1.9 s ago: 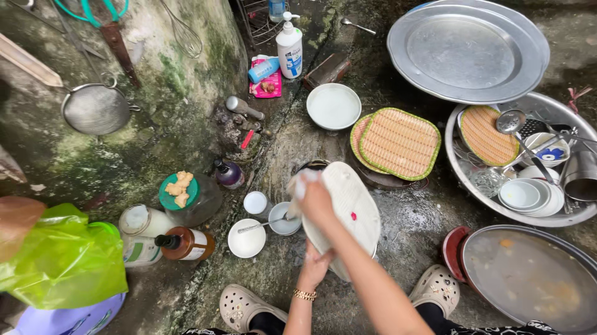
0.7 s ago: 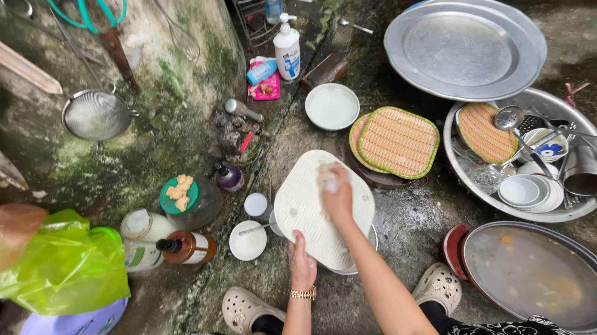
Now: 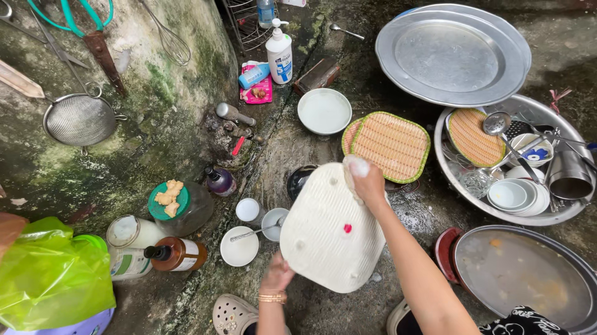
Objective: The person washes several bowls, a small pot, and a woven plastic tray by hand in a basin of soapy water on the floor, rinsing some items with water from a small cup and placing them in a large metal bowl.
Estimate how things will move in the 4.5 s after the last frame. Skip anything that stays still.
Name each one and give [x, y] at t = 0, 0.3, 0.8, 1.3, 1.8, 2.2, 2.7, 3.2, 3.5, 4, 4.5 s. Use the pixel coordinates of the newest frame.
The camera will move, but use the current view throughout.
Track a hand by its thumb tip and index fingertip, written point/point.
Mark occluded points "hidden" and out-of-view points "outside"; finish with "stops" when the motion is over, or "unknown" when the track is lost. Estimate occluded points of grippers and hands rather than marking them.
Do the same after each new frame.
square woven-pattern tray with green rim and white underside: [332, 227] [339, 237] [338, 219] [343, 220] [345, 234] [334, 216] [329, 208] [330, 216] [339, 224] [339, 224] [327, 215]
soapy beige scrubbing cloth: [355, 168] [336, 183] [294, 197] [290, 194] [328, 173] [329, 209] [309, 238] [339, 196] [312, 204] [307, 192] [319, 190]
left hand: [297, 259]/[304, 237] [330, 250]/[328, 233] [322, 252]/[305, 222] [326, 248]/[314, 225] [323, 256]/[323, 233] [317, 240]/[311, 220] [320, 248]/[313, 227] [333, 252]/[320, 223] [332, 254]/[321, 225] [332, 254]/[323, 227] [317, 248]/[308, 224]
right hand: [352, 165]/[357, 163] [331, 184]/[335, 175] [294, 219]/[293, 194] [295, 213]/[280, 189] [323, 177]/[329, 167] [323, 208]/[330, 195] [308, 239]/[310, 220] [335, 193]/[335, 187] [320, 218]/[311, 215] [308, 207]/[303, 200] [312, 200]/[315, 179]

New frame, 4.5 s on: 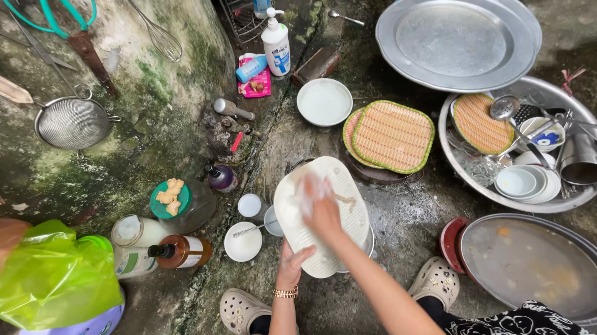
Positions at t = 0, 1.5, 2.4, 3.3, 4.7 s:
square woven-pattern tray with green rim and white underside: [322, 216] [316, 215] [279, 204] [267, 220] [275, 205]
soapy beige scrubbing cloth: [313, 190] [352, 167] [351, 189] [350, 240] [350, 240]
left hand: [312, 249]/[304, 225] [307, 252]/[298, 225] [267, 232]/[261, 218] [243, 265]/[260, 241] [269, 234]/[273, 219]
right hand: [306, 200]/[308, 179] [347, 169]/[352, 159] [348, 194]/[345, 189] [294, 241]/[292, 233] [376, 198]/[374, 193]

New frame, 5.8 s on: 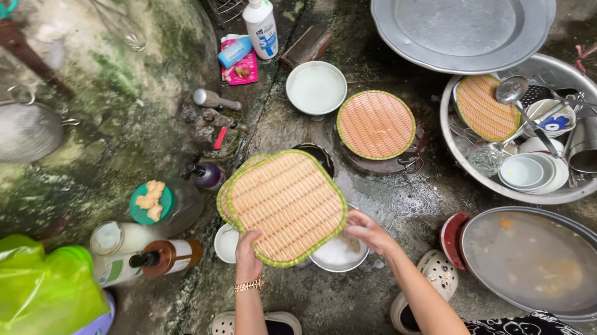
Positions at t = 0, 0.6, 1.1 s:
square woven-pattern tray with green rim: [286, 207] [279, 220] [308, 222]
soapy beige scrubbing cloth: [350, 242] [336, 240] [279, 238]
left hand: [257, 228]/[258, 219] [253, 239]/[255, 226] [273, 240]/[276, 228]
right hand: [345, 231]/[337, 213] [336, 220]/[326, 218] [293, 255]/[280, 233]

